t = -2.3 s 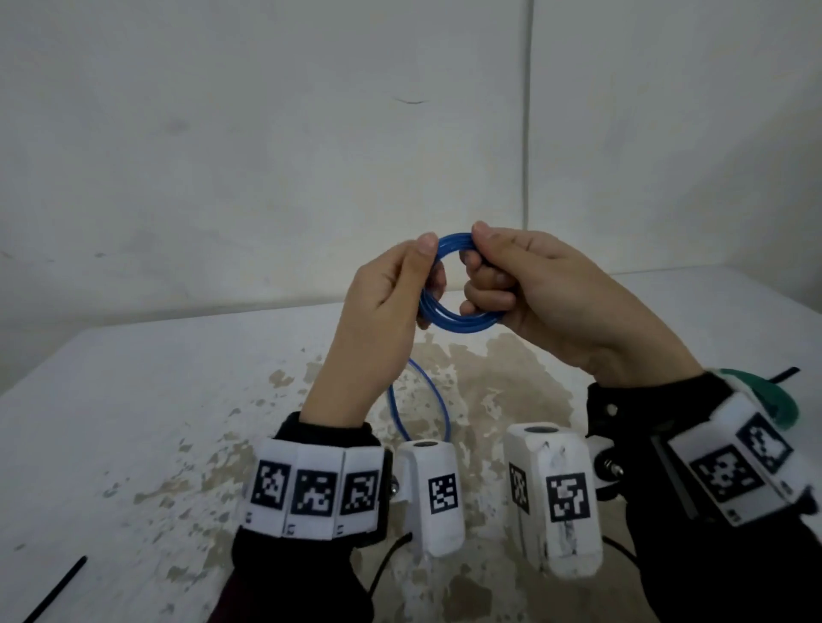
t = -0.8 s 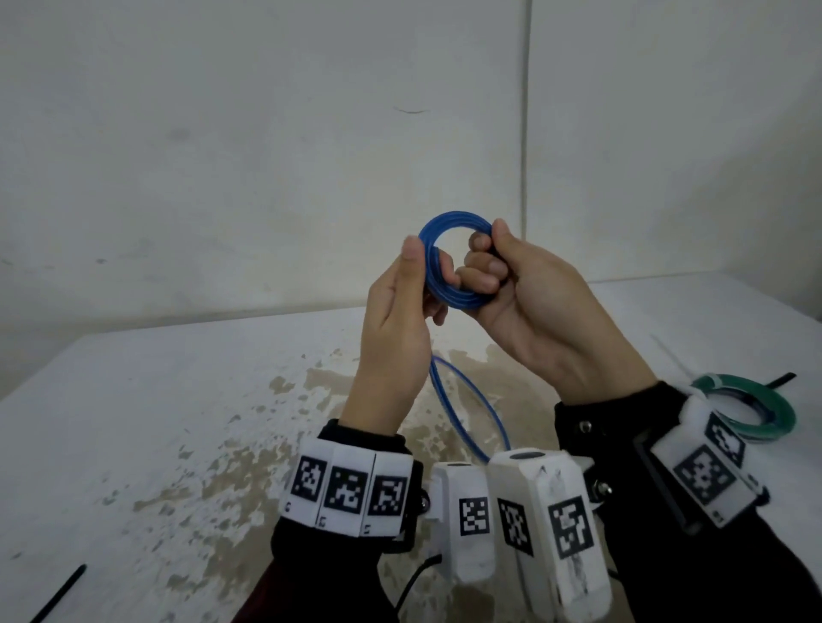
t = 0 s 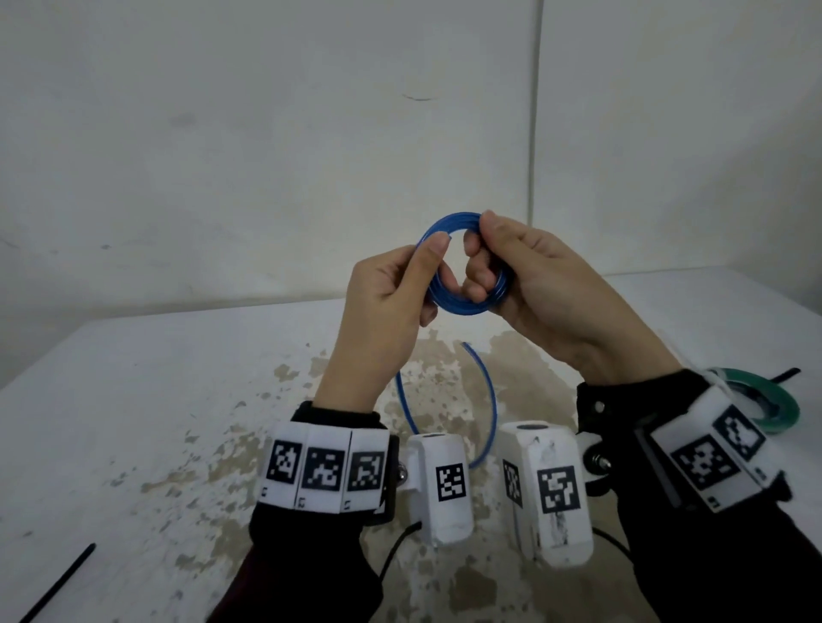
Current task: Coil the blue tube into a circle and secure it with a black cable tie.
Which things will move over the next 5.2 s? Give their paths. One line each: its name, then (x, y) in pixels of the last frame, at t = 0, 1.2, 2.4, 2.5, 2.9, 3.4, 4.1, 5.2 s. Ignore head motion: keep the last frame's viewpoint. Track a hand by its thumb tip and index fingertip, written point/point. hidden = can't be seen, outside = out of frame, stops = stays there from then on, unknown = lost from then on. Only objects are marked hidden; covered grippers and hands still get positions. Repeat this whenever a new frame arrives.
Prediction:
blue tube: (465, 263) (433, 253) (452, 282) (447, 280) (467, 277) (457, 315) (461, 302) (462, 280)
left hand: (437, 236)/(449, 291) (388, 226)/(407, 267) (412, 224)/(444, 271) (407, 224)/(449, 271) (426, 224)/(436, 293) (446, 254)/(435, 319) (437, 244)/(423, 312) (432, 223)/(442, 299)
right hand: (482, 216)/(467, 255) (467, 268)/(441, 255) (472, 226)/(448, 263) (468, 226)/(446, 263) (488, 223)/(474, 260) (458, 254)/(445, 302) (467, 238)/(463, 288) (477, 218)/(465, 269)

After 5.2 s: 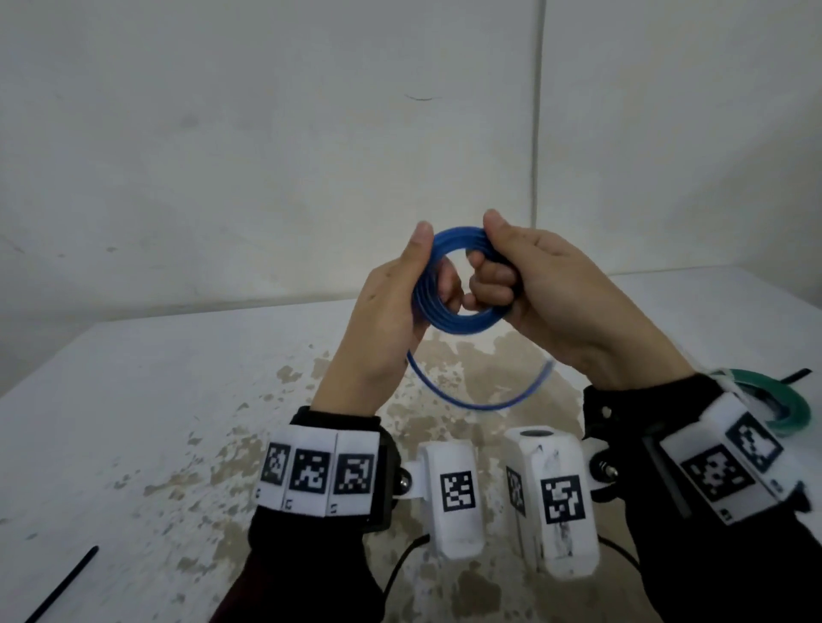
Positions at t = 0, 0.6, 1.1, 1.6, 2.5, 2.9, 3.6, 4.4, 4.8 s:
blue tube: (464, 281) (454, 318) (454, 316) (457, 295) (466, 278) (477, 276) (472, 301) (466, 300) (468, 294)
left hand: (433, 223)/(444, 301) (440, 245)/(430, 319) (435, 258)/(421, 332) (423, 235)/(419, 310) (422, 224)/(435, 299) (433, 224)/(447, 298) (433, 227)/(432, 309) (428, 231)/(426, 312) (425, 226)/(437, 293)
right hand: (479, 218)/(467, 269) (457, 237)/(455, 298) (460, 246)/(464, 301) (473, 231)/(458, 287) (482, 221)/(472, 252) (490, 214)/(486, 240) (474, 228)/(458, 250) (473, 234)/(459, 257) (472, 225)/(463, 249)

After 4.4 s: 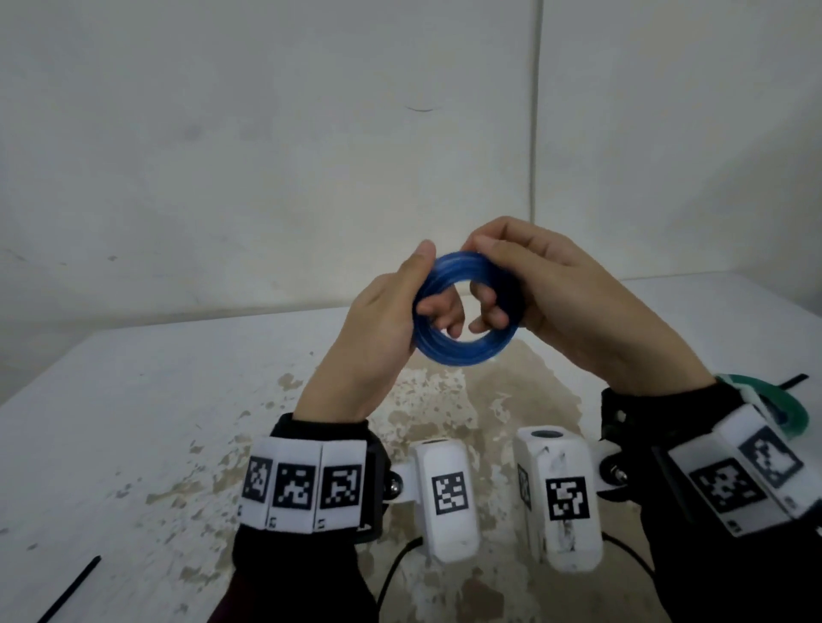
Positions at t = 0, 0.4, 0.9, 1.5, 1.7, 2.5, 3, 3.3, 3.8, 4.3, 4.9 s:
blue tube: (467, 308) (470, 303) (440, 327) (183, 509) (144, 544) (168, 549) (303, 439) (423, 354) (476, 330) (476, 335) (455, 324)
black cable tie: (69, 591) (69, 591) (69, 591) (69, 591) (69, 591) (57, 582) (243, 317) (396, 296) (473, 314) (469, 311) (437, 285)
left hand: (430, 241)/(428, 321) (427, 236)/(440, 302) (402, 250)/(432, 306) (63, 524)/(32, 543) (68, 596)/(8, 609) (56, 586)/(36, 622) (235, 332)/(259, 345) (378, 283)/(390, 276) (441, 261)/(456, 283) (440, 278)/(465, 289) (419, 266)/(436, 281)
right hand: (474, 244)/(460, 266) (472, 235)/(464, 259) (428, 257)/(426, 281) (174, 437)/(169, 462) (131, 473)/(130, 496) (151, 480)/(134, 503) (279, 364)/(267, 389) (405, 283)/(397, 306) (462, 266)/(467, 282) (457, 270)/(468, 287) (426, 293)/(421, 296)

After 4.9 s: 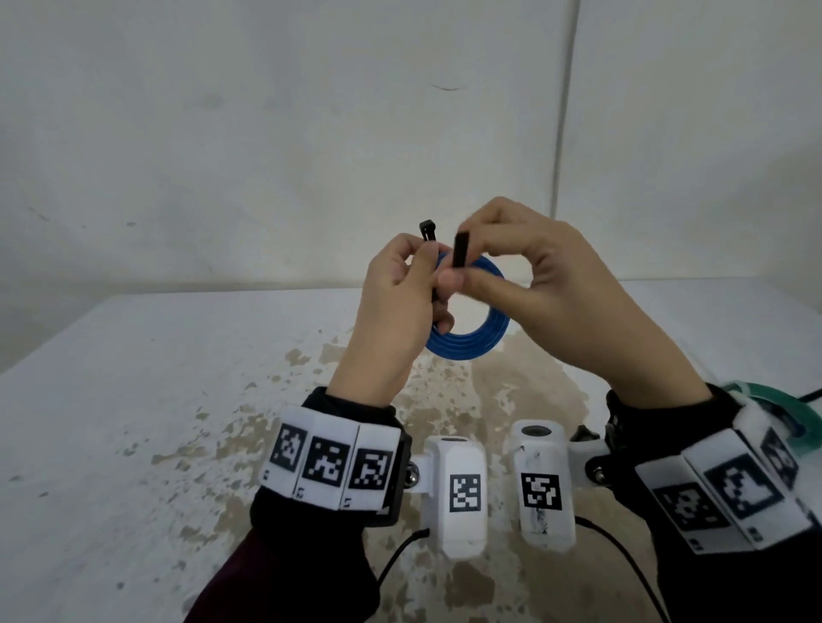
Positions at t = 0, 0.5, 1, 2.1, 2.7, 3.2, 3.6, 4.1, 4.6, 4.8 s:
blue tube: (465, 308) (452, 302) (457, 305) (460, 307) (460, 307) (461, 307) (464, 296) (467, 314) (490, 354) (490, 345)
black cable tie: (450, 267) (458, 270) (465, 275) (467, 275) (465, 276) (466, 275) (469, 270) (489, 264) (525, 284) (511, 269)
left hand: (432, 247)/(449, 263) (431, 233)/(450, 247) (439, 239)/(455, 254) (443, 239)/(459, 256) (438, 242)/(453, 256) (440, 242)/(459, 253) (444, 236)/(463, 248) (463, 251)/(482, 264) (506, 278)/(529, 307) (491, 265)/(516, 295)
right hand: (438, 272)/(432, 275) (463, 246)/(491, 304) (469, 248)/(500, 302) (473, 247)/(511, 299) (470, 248)/(512, 298) (469, 248)/(511, 299) (471, 244)/(515, 298) (484, 227)/(482, 262) (528, 216)/(524, 243) (521, 206)/(504, 233)

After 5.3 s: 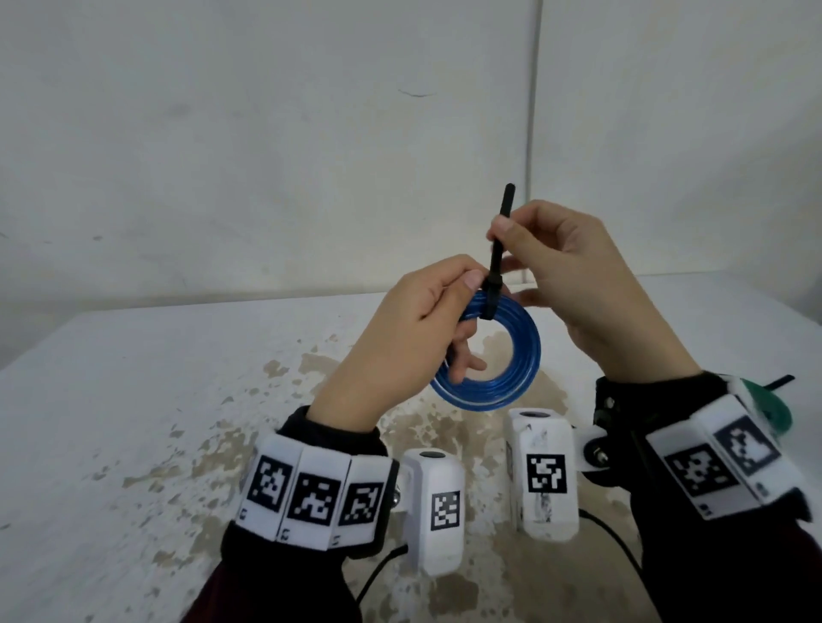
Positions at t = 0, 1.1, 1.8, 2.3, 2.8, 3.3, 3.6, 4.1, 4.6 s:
blue tube: (484, 351) (474, 339) (460, 349) (404, 290) (427, 284) (471, 273) (464, 272) (454, 346) (453, 344)
black cable tie: (497, 254) (490, 228) (477, 239) (378, 237) (394, 233) (429, 237) (419, 231) (454, 247) (464, 247)
left hand: (477, 269)/(504, 295) (463, 257)/(474, 289) (472, 266)/(459, 308) (363, 226)/(384, 255) (377, 228)/(405, 253) (412, 270)/(420, 241) (398, 242)/(426, 247) (441, 258)/(462, 293) (449, 257)/(474, 289)
right hand: (494, 218)/(490, 242) (474, 231)/(477, 249) (461, 241)/(472, 265) (465, 277)/(439, 288) (461, 252)/(428, 268) (496, 223)/(467, 246) (485, 228)/(465, 250) (446, 262)/(446, 268) (454, 256)/(462, 277)

